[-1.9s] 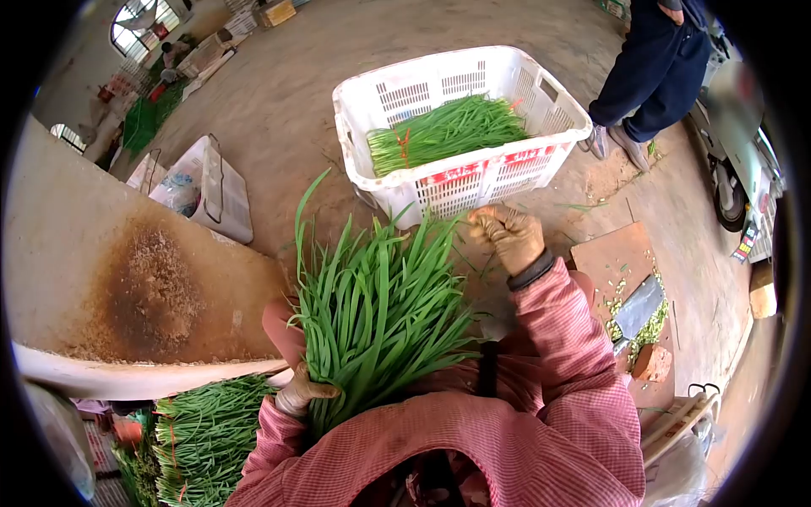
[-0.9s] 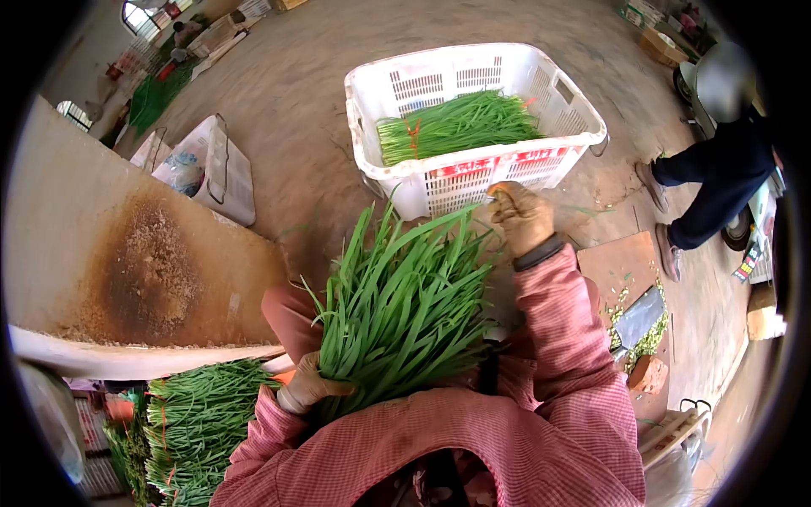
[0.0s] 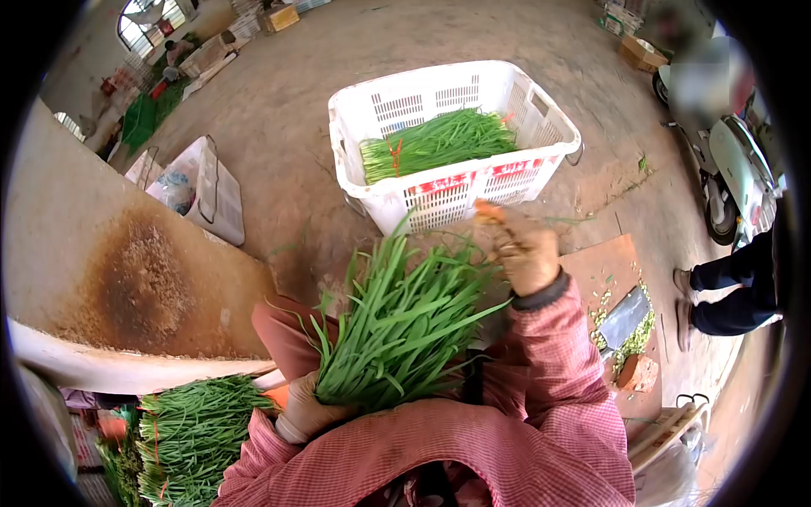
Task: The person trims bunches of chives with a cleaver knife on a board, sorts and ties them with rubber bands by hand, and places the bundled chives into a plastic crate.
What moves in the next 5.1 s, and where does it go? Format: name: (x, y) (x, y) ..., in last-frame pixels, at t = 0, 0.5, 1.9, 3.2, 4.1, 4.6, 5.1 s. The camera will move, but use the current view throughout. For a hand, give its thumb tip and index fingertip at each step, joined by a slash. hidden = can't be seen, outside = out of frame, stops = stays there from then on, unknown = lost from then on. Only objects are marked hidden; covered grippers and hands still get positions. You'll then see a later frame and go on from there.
bunch of chives tied with a red band: (390, 332) (386, 335) (375, 343) (266, 299) (313, 313) (314, 310) (315, 320)
left hand: (359, 409)/(356, 376) (350, 403)/(350, 367) (352, 388)/(352, 359) (264, 320)/(265, 303) (297, 335)/(294, 320) (305, 337)/(294, 312) (320, 334)/(307, 311)
right hand: (486, 233)/(480, 207) (492, 250)/(487, 243) (422, 330)/(395, 307) (291, 321)/(284, 308) (373, 319)/(372, 298) (374, 309)/(354, 295) (286, 301)/(270, 277)

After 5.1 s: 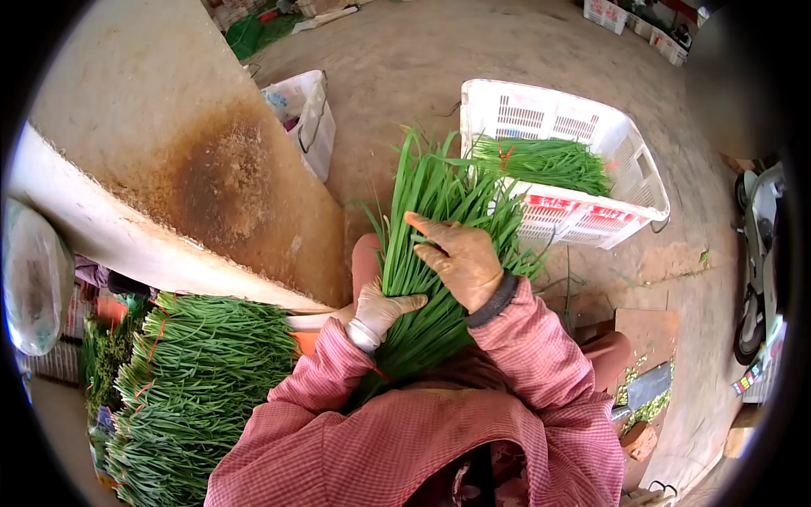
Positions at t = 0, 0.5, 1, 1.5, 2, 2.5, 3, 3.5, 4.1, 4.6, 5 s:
bunch of chives tied with a red band: (433, 279) (431, 280) (445, 270) (437, 291) (457, 285) (471, 287) (461, 280) (469, 281) (450, 275) (459, 286) (458, 292)
left hand: (426, 295)/(417, 269) (426, 299)/(417, 272) (428, 304)/(416, 279) (434, 306)/(420, 282) (436, 310)/(422, 283) (445, 317)/(428, 296) (431, 316)/(429, 292) (434, 319)/(431, 296) (429, 311)/(426, 289) (431, 317)/(426, 292) (436, 314)/(430, 293)
right hand: (420, 250)/(413, 221) (433, 286)/(424, 239) (558, 290)/(497, 280) (413, 234)/(427, 236) (489, 212)/(443, 182) (485, 194)/(483, 170) (576, 204)/(589, 150) (584, 163)/(564, 171) (550, 270)/(525, 277) (532, 186)/(541, 156) (464, 229)/(459, 224)

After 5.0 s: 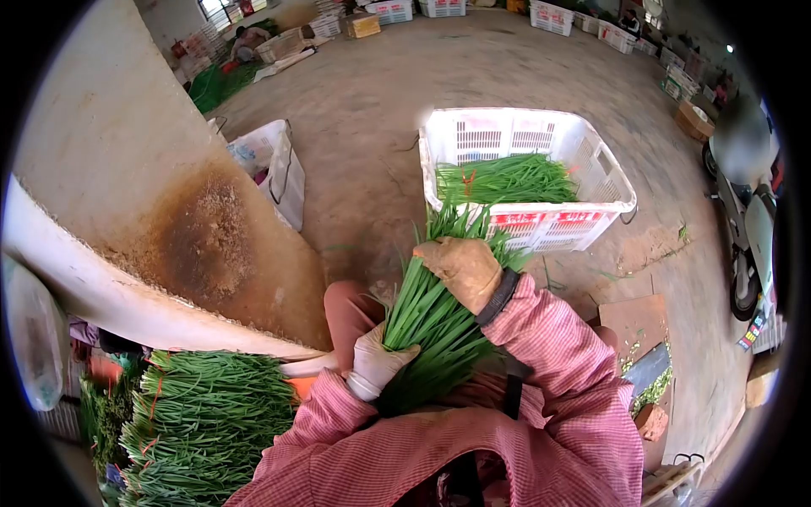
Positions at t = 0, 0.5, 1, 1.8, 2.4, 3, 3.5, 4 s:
bunch of chives tied with a red band: (433, 319) (368, 278) (369, 237) (356, 228) (363, 244) (367, 253) (367, 252) (340, 250)
left hand: (417, 343)/(408, 324) (349, 241)/(365, 247) (337, 198)/(358, 194) (290, 181)/(308, 173) (289, 188)/(308, 182) (297, 198)/(310, 197) (292, 202)/(307, 200) (281, 206)/(296, 202)
right hand: (429, 261)/(424, 257) (450, 329)/(432, 295) (398, 271)/(396, 196) (528, 321)/(533, 324) (467, 348)/(460, 358) (497, 372)/(498, 356) (482, 388)/(471, 382) (501, 375)/(500, 345)

